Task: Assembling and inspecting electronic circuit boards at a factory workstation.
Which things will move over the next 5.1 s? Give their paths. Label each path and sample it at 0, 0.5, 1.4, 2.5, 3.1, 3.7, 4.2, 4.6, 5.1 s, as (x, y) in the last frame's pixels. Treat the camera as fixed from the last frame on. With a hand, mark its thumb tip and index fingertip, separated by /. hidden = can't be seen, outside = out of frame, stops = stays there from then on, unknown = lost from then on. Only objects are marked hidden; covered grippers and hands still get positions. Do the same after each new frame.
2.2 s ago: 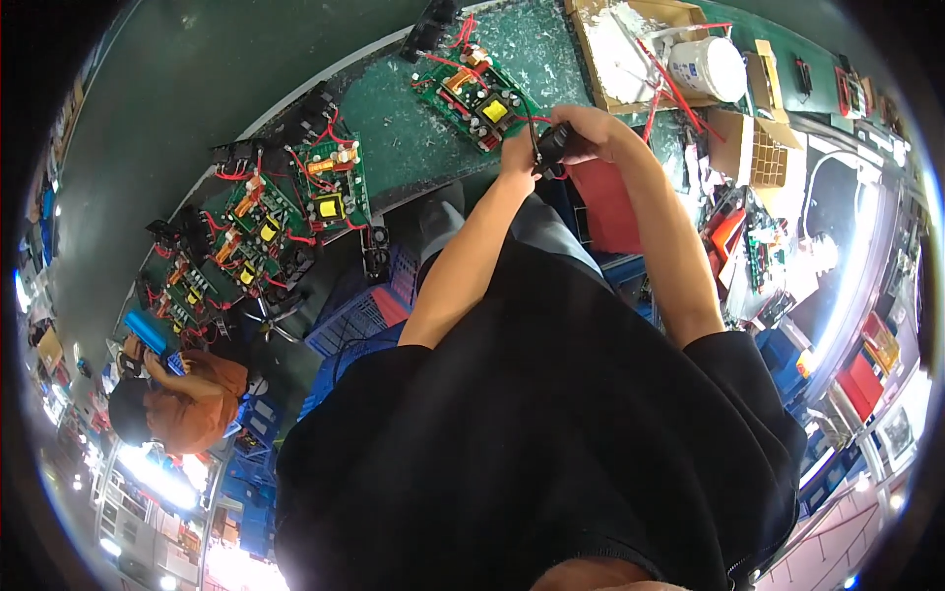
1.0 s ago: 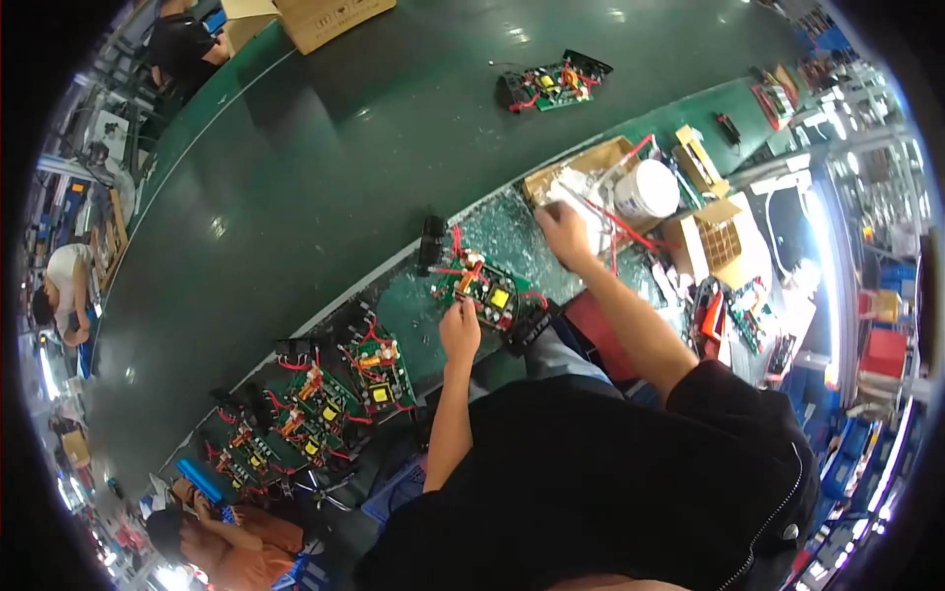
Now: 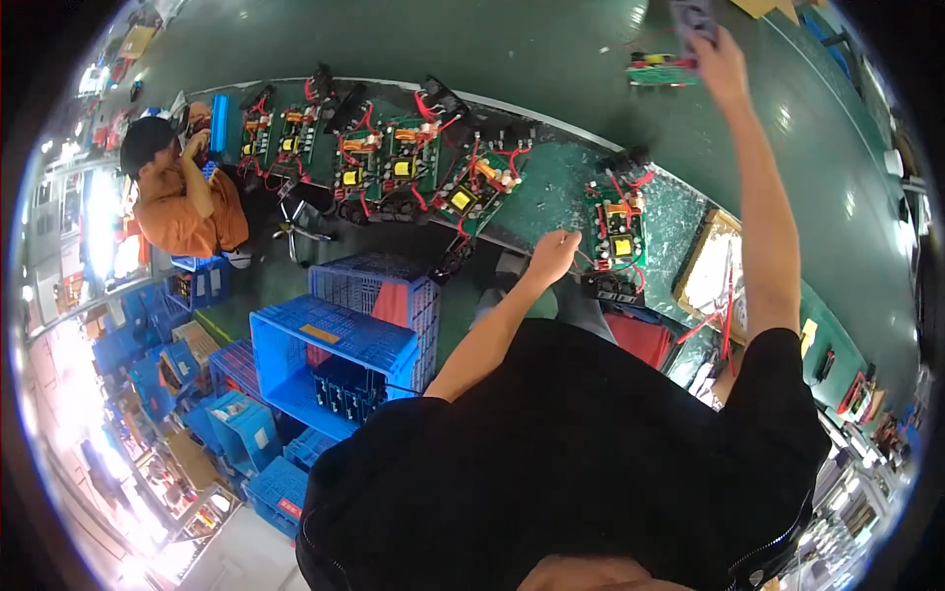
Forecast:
green circuit board with wired fan and end panels: (664, 68) (450, 118) (475, 154) stops
left hand: (578, 234)/(568, 250) (586, 243)/(574, 261) (568, 253)/(573, 258) (588, 273)/(593, 254) (612, 240)/(604, 243) (592, 229)/(590, 237) (605, 281)/(610, 287) (593, 277)/(597, 284) (603, 264)/(607, 270)
right hand: (688, 33)/(694, 34) (447, 88)/(456, 70) (556, 247)/(562, 228) (650, 286)/(648, 284) (630, 279)/(639, 273) (634, 295)/(626, 298) (678, 329)/(676, 320) (625, 317)/(624, 317) (642, 278)/(647, 273)

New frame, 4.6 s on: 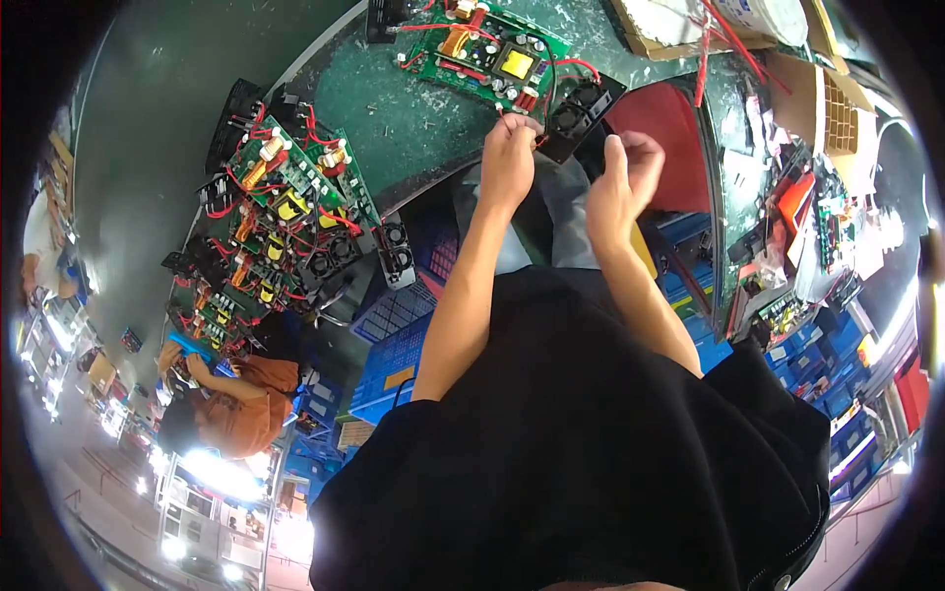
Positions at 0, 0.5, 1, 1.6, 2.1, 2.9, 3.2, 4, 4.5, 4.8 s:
green circuit board with wired fan and end panels: (487, 52) (490, 50) (492, 54) (486, 66) (491, 62) (493, 66) (496, 68) (517, 73) (514, 67) (512, 65)
left hand: (528, 127)/(541, 128) (522, 105)/(534, 106) (544, 98)/(545, 114) (561, 107)/(562, 124) (543, 112)/(546, 122) (546, 115)/(539, 112) (551, 131)/(548, 130) (559, 136)/(559, 127) (555, 133)/(544, 122) (558, 140)/(546, 127)
right hand: (609, 136)/(608, 136) (581, 74)/(582, 62) (570, 84)/(562, 81) (552, 87)/(568, 83) (569, 96)/(570, 82) (573, 104)/(575, 93) (552, 97)/(560, 91) (559, 102)/(554, 91) (553, 88)/(560, 79) (557, 89)/(561, 79)

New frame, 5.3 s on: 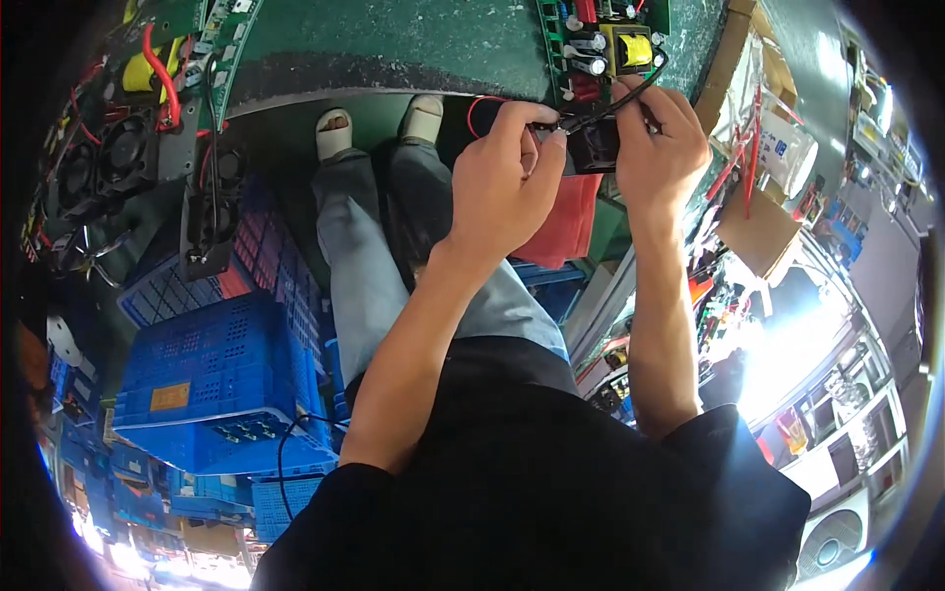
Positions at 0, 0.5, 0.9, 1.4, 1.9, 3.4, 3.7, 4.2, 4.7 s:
green circuit board with wired fan and end panels: (605, 33) (612, 39) (609, 39) (609, 38) (607, 37) outside outside (547, 4) outside
left hand: (561, 139)/(553, 118) (564, 141)/(556, 117) (562, 141)/(552, 118) (599, 171)/(589, 121) (570, 168)/(571, 121) (583, 72)/(576, 62) (583, 83)/(571, 64) (561, 103)/(583, 40) (554, 102)/(569, 19)
right hand: (629, 95)/(633, 83) (636, 100)/(640, 89) (634, 92)/(639, 78) (645, 92)/(640, 77) (644, 104)/(631, 83) (594, 83)/(580, 71) (596, 83)/(581, 72) (525, 92)/(507, 76) (569, 76)/(569, 76)

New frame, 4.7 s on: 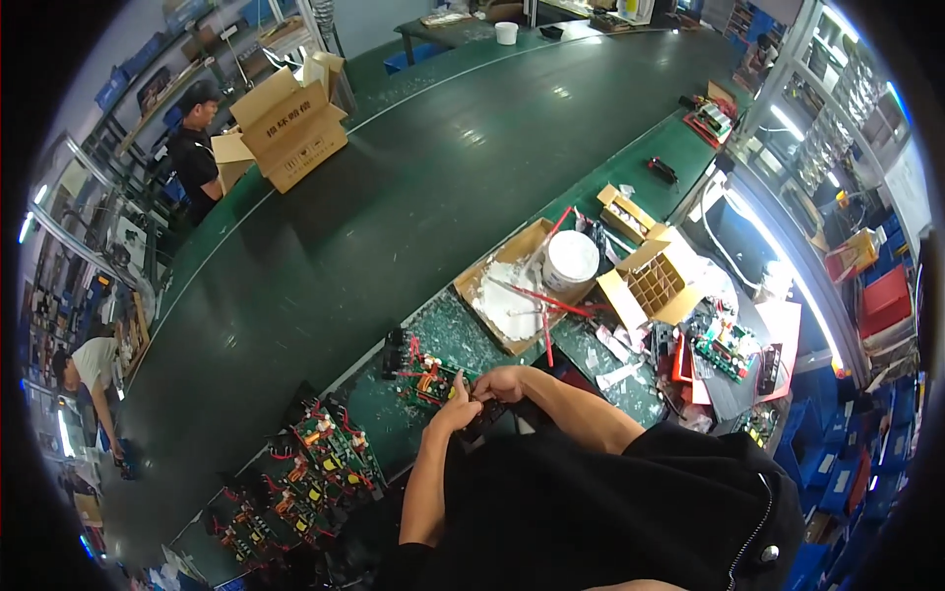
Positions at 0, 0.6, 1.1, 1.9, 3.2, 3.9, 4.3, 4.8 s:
left hand: (482, 407)/(460, 371) (449, 398)/(449, 386) (452, 406)/(450, 404) (470, 387)/(452, 388) (476, 403)/(465, 393) (482, 379)/(479, 374) (484, 403)/(489, 413) (486, 410)/(475, 410)
right hand: (475, 394)/(474, 395) (490, 390)/(483, 387) (482, 389)/(476, 386) (477, 395)/(474, 394) (501, 357)/(490, 356) (486, 384)/(483, 378) (496, 409)/(489, 400) (486, 397)/(488, 390)

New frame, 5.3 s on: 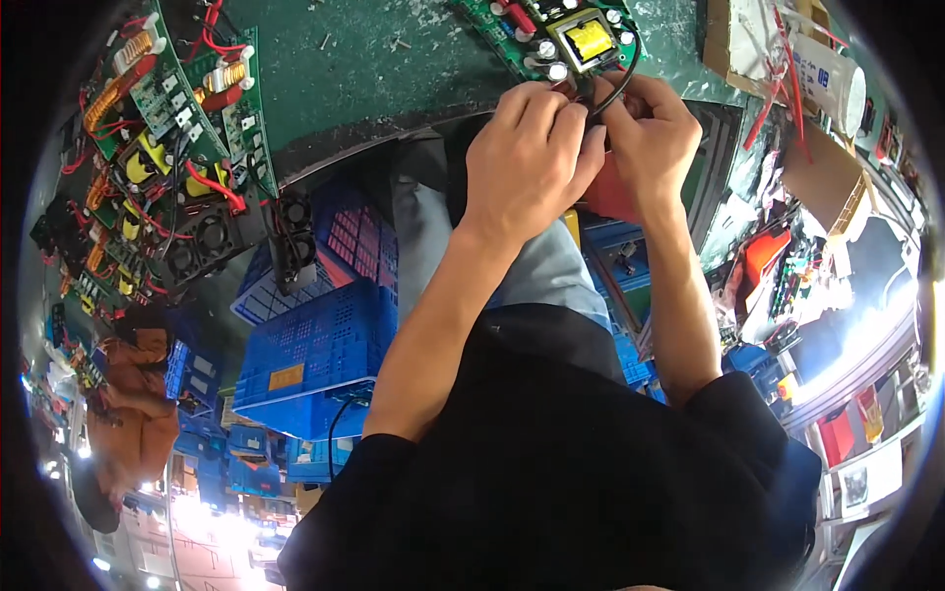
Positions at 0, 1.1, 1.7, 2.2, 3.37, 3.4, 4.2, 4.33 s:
green circuit board with wired fan and end panels: (552, 27) (529, 6) outside outside (526, 10) stops
small white glue tube: (768, 236) (768, 236) (768, 236) hidden (645, 91) (641, 92) (657, 82) (650, 81)
left hand: (592, 129)/(581, 111) (560, 124)/(553, 121) (588, 100)/(579, 56) (528, 111)/(547, 88) (536, 127)/(561, 104) (537, 127)/(561, 105) (544, 129)/(557, 114) (543, 128)/(554, 111)
right hand: (601, 84)/(613, 75) (581, 78)/(591, 86) (742, 174)/(741, 176) (747, 138)/(750, 139) (618, 109)/(626, 107) (616, 112)/(626, 109) (627, 86)/(627, 116) (618, 86)/(622, 117)

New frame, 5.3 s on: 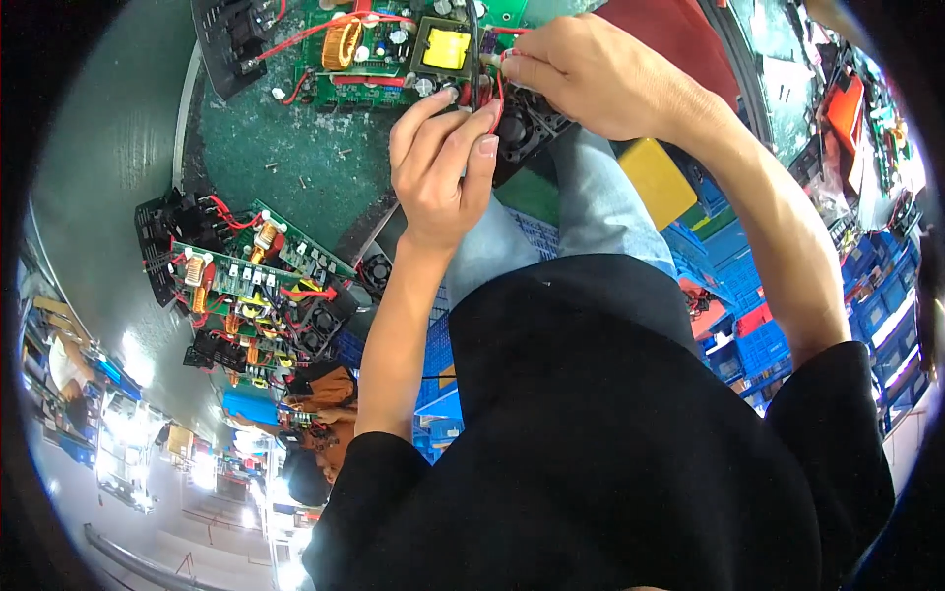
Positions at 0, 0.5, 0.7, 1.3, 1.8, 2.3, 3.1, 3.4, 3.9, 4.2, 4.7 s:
small white glue tube: (508, 61) (507, 57) (506, 56) (522, 66) (648, 98) (797, 52) (811, 87) (811, 87) hidden hidden hidden
right hand: (517, 71)/(538, 77) (512, 64)/(534, 79) (508, 64)/(537, 79) (517, 69)/(547, 83) (654, 70)/(625, 96) (779, 30)/(783, 21) outside outside unknown

